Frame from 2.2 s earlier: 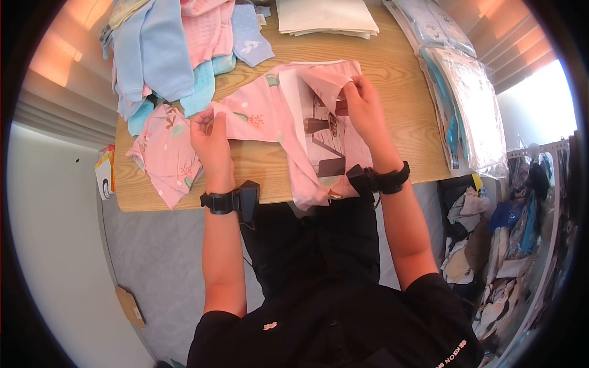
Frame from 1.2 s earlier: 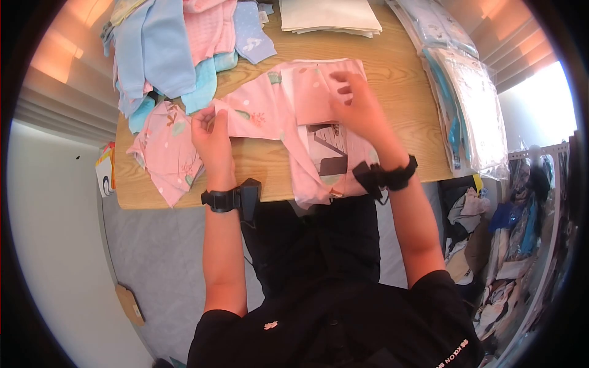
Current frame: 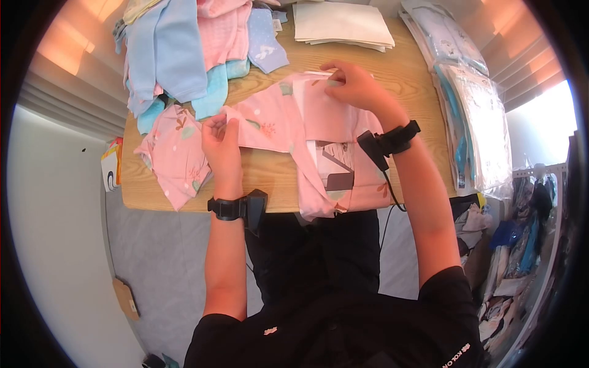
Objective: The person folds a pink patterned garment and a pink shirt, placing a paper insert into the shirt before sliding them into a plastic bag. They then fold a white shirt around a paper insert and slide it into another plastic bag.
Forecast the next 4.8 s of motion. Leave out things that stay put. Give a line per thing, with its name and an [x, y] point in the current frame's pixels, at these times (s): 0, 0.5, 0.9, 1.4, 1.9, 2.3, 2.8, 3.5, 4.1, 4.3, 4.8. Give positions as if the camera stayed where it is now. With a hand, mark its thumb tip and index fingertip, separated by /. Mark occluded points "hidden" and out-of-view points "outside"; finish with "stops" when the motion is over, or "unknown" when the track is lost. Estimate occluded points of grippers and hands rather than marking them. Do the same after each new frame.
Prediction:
pink patterned shirt: [324, 134] [326, 132] [327, 132] [327, 132] [326, 137] [325, 139] [344, 136] [369, 137] [360, 144] [355, 142] [352, 144]
left hand: [233, 119]/[224, 116] [234, 120]/[225, 115] [234, 120]/[225, 116] [234, 120]/[226, 115] [234, 120]/[226, 115] [234, 120]/[225, 115] [275, 97]/[265, 87] [384, 155]/[384, 130] [353, 181]/[346, 148] [354, 181]/[347, 146] [349, 181]/[344, 146]
right hand: [331, 93]/[323, 72] [335, 95]/[326, 73] [351, 93]/[349, 80] [350, 86]/[350, 70] [322, 116]/[310, 95] [317, 129]/[312, 94] [398, 159]/[397, 134] [403, 127]/[404, 116] [371, 121]/[381, 116] [359, 114]/[369, 115] [344, 124]/[344, 109]

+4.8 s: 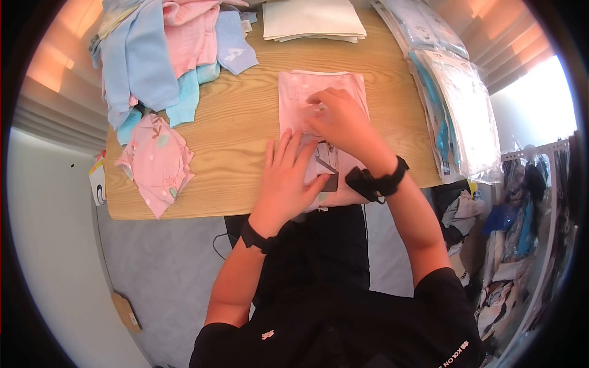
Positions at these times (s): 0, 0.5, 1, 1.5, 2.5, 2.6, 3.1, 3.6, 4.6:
pink patterned shirt: [322, 138] [324, 136] [325, 142] [329, 164] [334, 194] [337, 197] [330, 151] [330, 151] [331, 156]
left hand: [322, 176]/[314, 141] [289, 182]/[284, 172] [305, 224]/[299, 211] [300, 246]/[301, 236] [290, 275]/[296, 276] [293, 269]/[297, 271] [291, 164]/[285, 146] [314, 168]/[313, 149] [318, 165]/[321, 152]
right hand: [313, 118]/[312, 103] [363, 171]/[365, 158] [344, 217]/[344, 199] [356, 238]/[351, 223] [367, 266]/[360, 263] [369, 262]/[367, 259] [367, 161]/[370, 153] [351, 178]/[352, 163] [337, 120]/[334, 109]

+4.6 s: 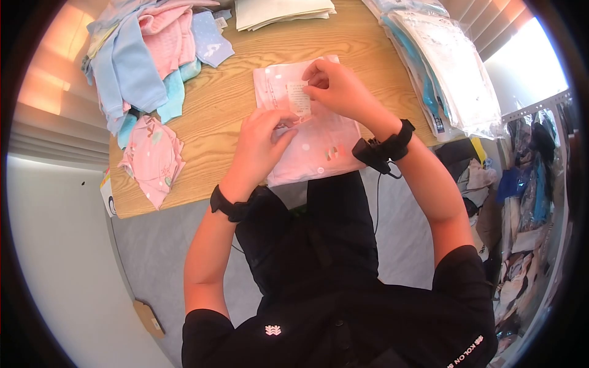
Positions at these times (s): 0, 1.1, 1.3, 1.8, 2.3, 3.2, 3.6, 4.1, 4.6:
pink patterned shirt: [308, 124] [315, 109] [315, 109] [315, 109] [315, 109] [315, 109] [313, 118] [348, 127] [347, 145]
clear printed plastic bag: [447, 68] [447, 68] [447, 68] [446, 65] [430, 55] [188, 133] [215, 103] [255, 115] [253, 111]
left hand: [293, 133]/[293, 119] [287, 178]/[279, 137] [283, 172]/[267, 134] [268, 162]/[262, 138] [239, 154]/[243, 134] [116, 191]/[109, 189] [194, 168]/[193, 161] [250, 179]/[240, 163] [263, 186]/[257, 172]
right hand: [308, 87]/[304, 78] [449, 102]/[453, 95] [462, 98]/[461, 89] [460, 95]/[461, 86] [451, 98]/[450, 91] [299, 176]/[278, 167] [315, 88]/[309, 57] [379, 116]/[394, 103] [389, 164]/[396, 165]

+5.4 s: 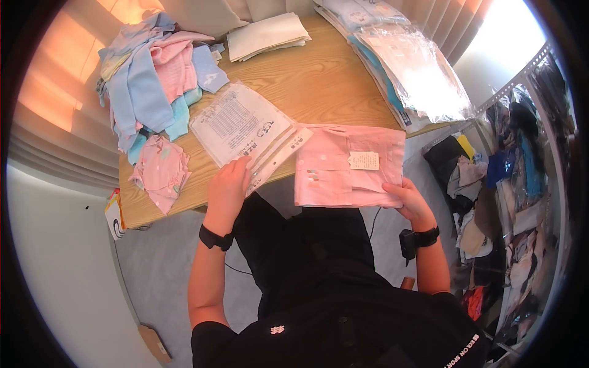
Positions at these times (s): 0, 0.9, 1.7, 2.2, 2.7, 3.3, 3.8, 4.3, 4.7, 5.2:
pink patterned shirt: [350, 166] [336, 173] [329, 177] [314, 176] [299, 175] [288, 164] [279, 121] [286, 119] [255, 59] [251, 44]
clear printed plastic bag: [247, 132] [244, 130] [239, 148] [241, 156] [235, 156] [254, 149] [282, 124] [292, 124] [249, 48] [245, 34]
left hand: [248, 172]/[247, 160] [261, 190]/[270, 157] [268, 198]/[275, 165] [263, 200]/[271, 180] [267, 173]/[264, 157] [282, 176]/[283, 161] [301, 175]/[303, 144] [275, 150]/[281, 135] [154, 48]/[159, 35] [154, 29]/[161, 20]
right hand: [385, 186]/[378, 179] [379, 193]/[369, 186] [356, 196]/[348, 188] [333, 198]/[325, 191] [334, 189]/[326, 181] [311, 182]/[305, 176] [310, 145]/[303, 144] [337, 209]/[330, 205] stops

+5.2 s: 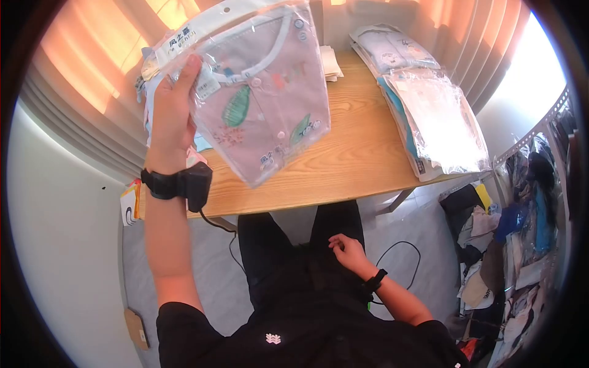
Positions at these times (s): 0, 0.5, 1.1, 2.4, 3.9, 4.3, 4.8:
pink patterned shirt: [262, 97] [284, 147] stops
clear printed plastic bag: [256, 90] [284, 145] stops
small pink patterned garment: [195, 156] [195, 156] [195, 156] [195, 156] [267, 193] [310, 205] [319, 216]
left hand: [191, 56]/[199, 47] [235, 112]/[251, 114] [224, 129]/[236, 131] [237, 182]/[235, 172] [229, 176]/[231, 157] [286, 209]/[267, 184] [301, 230]/[283, 214]
right hand: [336, 244]/[332, 241] [334, 242]/[331, 238] [306, 251]/[302, 250] [307, 249]/[306, 248] [286, 226]/[266, 215] [346, 196]/[320, 182] [312, 224]/[319, 197]

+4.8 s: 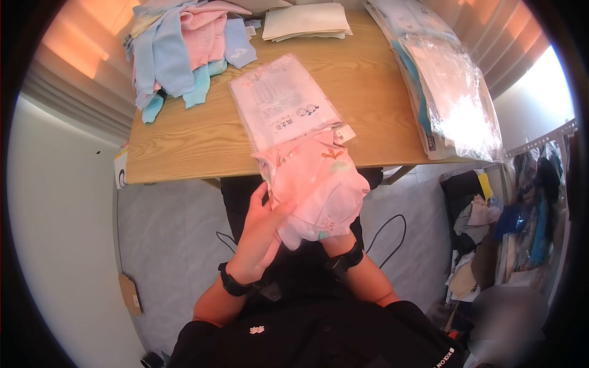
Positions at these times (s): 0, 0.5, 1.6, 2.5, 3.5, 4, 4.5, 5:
pink patterned shirt: [283, 103] [283, 103] [283, 103] [295, 111] [302, 108] [302, 106] [299, 86] [285, 84]
clear printed plastic bag: [286, 106] [286, 106] [287, 104] [298, 114] [309, 112] [309, 111] [307, 97] [290, 95]
small pink patterned garment: [313, 186] [319, 195] [341, 181] [341, 194] [333, 179] [327, 171] [317, 132] [293, 118]
left hand: [289, 202]/[272, 180] [305, 227]/[292, 197] [280, 139]/[282, 129] [302, 157]/[299, 150] [329, 144]/[315, 146] [330, 141]/[315, 144] [321, 131]/[305, 132] [268, 130]/[276, 115]
right hand: [304, 194]/[314, 163] [315, 197]/[337, 168] [325, 179]/[348, 154] [317, 199]/[337, 172] [302, 173]/[323, 144] [297, 162]/[313, 140] [285, 119]/[297, 100] [271, 106]/[283, 89]

